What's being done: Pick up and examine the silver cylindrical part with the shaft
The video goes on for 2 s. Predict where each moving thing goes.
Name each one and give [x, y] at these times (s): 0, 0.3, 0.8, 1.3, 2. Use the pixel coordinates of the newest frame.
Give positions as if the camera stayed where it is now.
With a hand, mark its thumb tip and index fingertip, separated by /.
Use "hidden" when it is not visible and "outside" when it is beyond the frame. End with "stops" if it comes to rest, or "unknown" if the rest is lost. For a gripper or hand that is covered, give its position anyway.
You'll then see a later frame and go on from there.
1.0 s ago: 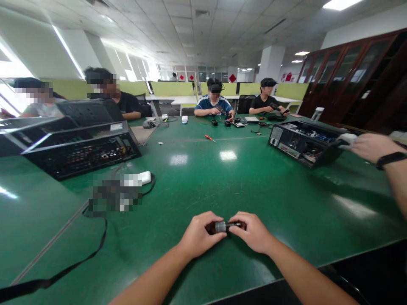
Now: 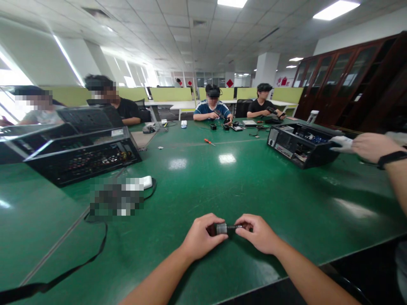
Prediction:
small dark reddish tube: [244, 226] [247, 227] [251, 227] [252, 228] [276, 234]
right hand: [237, 231]/[234, 229] [239, 231]/[237, 229] [242, 231]/[240, 229] [245, 233]/[242, 231] [275, 239]/[271, 234]

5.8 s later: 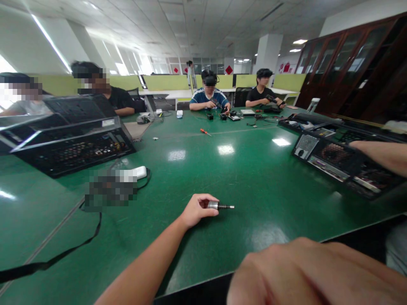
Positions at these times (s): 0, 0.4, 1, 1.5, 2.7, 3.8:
silver cylindrical part with shaft: [213, 205] [204, 206] [206, 202] stops
left hand: [219, 214]/[218, 203] [211, 213]/[210, 202] [210, 207]/[210, 198] stops

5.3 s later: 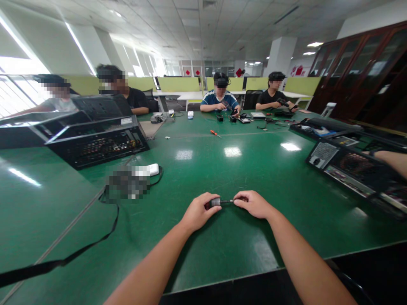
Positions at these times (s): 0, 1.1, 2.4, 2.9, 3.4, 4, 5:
silver cylindrical part with shaft: [216, 202] [216, 203] hidden [75, 274] [86, 270] [210, 202] [213, 202]
small dark reddish tube: [242, 199] hidden [121, 244] [116, 256] hidden hidden [228, 200]
right hand: [234, 202]/[233, 203] [280, 211]/[275, 215] [109, 256]/[113, 246] [93, 269]/[109, 259] [86, 275]/[107, 264] [227, 186]/[220, 187] [221, 204]/[220, 204]

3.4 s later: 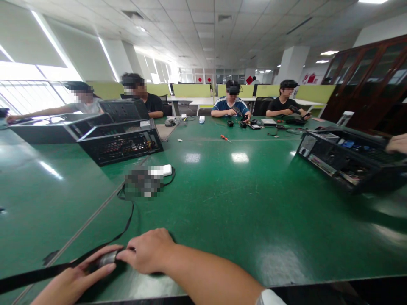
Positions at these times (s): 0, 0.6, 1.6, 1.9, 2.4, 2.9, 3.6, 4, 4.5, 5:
silver cylindrical part with shaft: [108, 258] [223, 205] [225, 205] [225, 205] stops
small dark reddish tube: hidden hidden [240, 204] [240, 204] [240, 203] [241, 204] [243, 202] [245, 201] [246, 201] [248, 200]
left hand: [115, 260]/[124, 249] [228, 213]/[230, 204] [230, 210]/[230, 201] [229, 210]/[230, 201] stops
right hand: [109, 262]/[125, 255] [240, 190]/[233, 191] [234, 208]/[231, 208] [233, 207]/[231, 208] [234, 206]/[232, 208] [234, 207]/[232, 208] [236, 206]/[235, 207] [237, 206]/[236, 207] [239, 205]/[238, 206] [241, 204]/[240, 205]

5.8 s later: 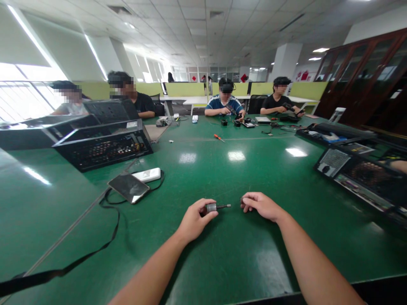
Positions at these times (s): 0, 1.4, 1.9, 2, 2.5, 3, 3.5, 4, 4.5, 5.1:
silver cylindrical part with shaft: [211, 208] hidden [85, 272] [84, 274] [145, 253] [215, 207] stops
small dark reddish tube: [244, 203] [136, 237] [135, 242] [132, 246] [187, 224] [233, 205] stops
right hand: [243, 199]/[242, 204] [122, 248]/[127, 238] [117, 253]/[122, 246] [109, 262]/[118, 253] [173, 224]/[173, 235] [229, 214]/[225, 202] [224, 212]/[221, 203] [224, 210]/[221, 208] stops

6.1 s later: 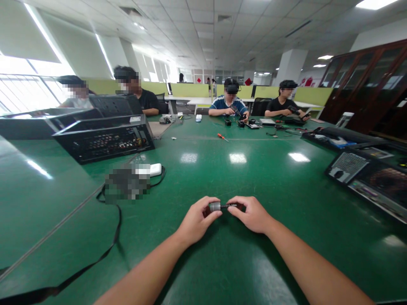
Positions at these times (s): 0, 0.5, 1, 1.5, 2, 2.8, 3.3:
small dark reddish tube: [237, 206] [239, 205] [240, 205] [243, 206] [244, 205] [245, 205] [247, 204]
right hand: [230, 209]/[226, 208] [231, 208]/[227, 208] [232, 208]/[229, 209] [234, 209]/[231, 211] [235, 208]/[233, 210] [237, 208]/[234, 210] [240, 208]/[237, 209]

